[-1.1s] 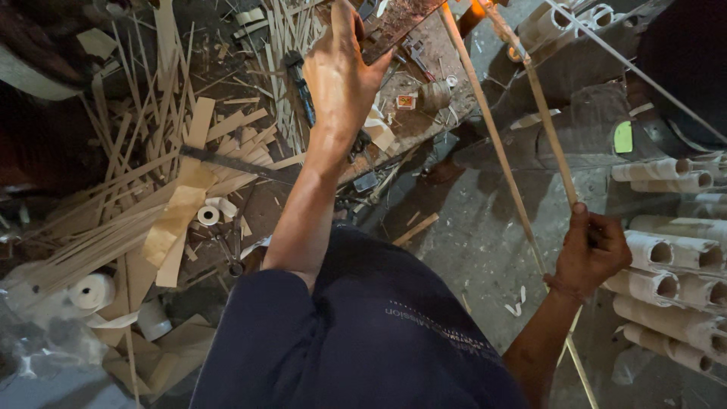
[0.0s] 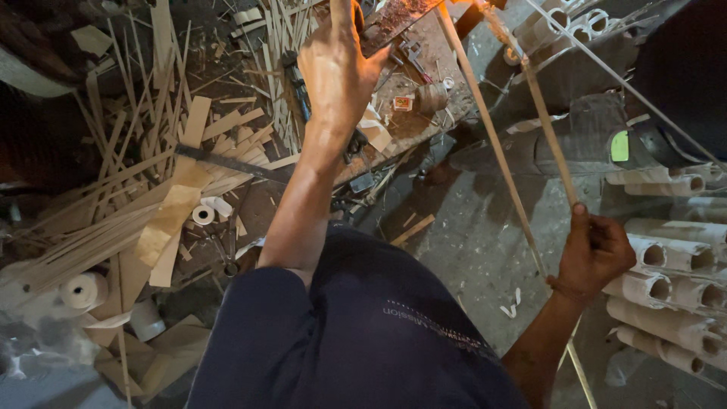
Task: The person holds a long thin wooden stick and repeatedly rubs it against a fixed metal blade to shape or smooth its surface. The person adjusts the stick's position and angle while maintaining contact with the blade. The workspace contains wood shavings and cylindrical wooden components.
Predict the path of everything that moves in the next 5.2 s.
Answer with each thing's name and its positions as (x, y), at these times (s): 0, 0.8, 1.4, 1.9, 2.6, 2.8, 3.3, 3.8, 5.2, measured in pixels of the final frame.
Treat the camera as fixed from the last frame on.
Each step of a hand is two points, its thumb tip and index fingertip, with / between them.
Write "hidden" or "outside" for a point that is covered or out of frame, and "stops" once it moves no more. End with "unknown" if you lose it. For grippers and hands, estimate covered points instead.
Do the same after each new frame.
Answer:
left hand: (385, 47)/outside (389, 49)/(352, 9) (388, 50)/(348, 17) (389, 48)/outside (387, 50)/outside (361, 57)/outside (386, 53)/(347, 4) (386, 52)/outside (385, 52)/outside

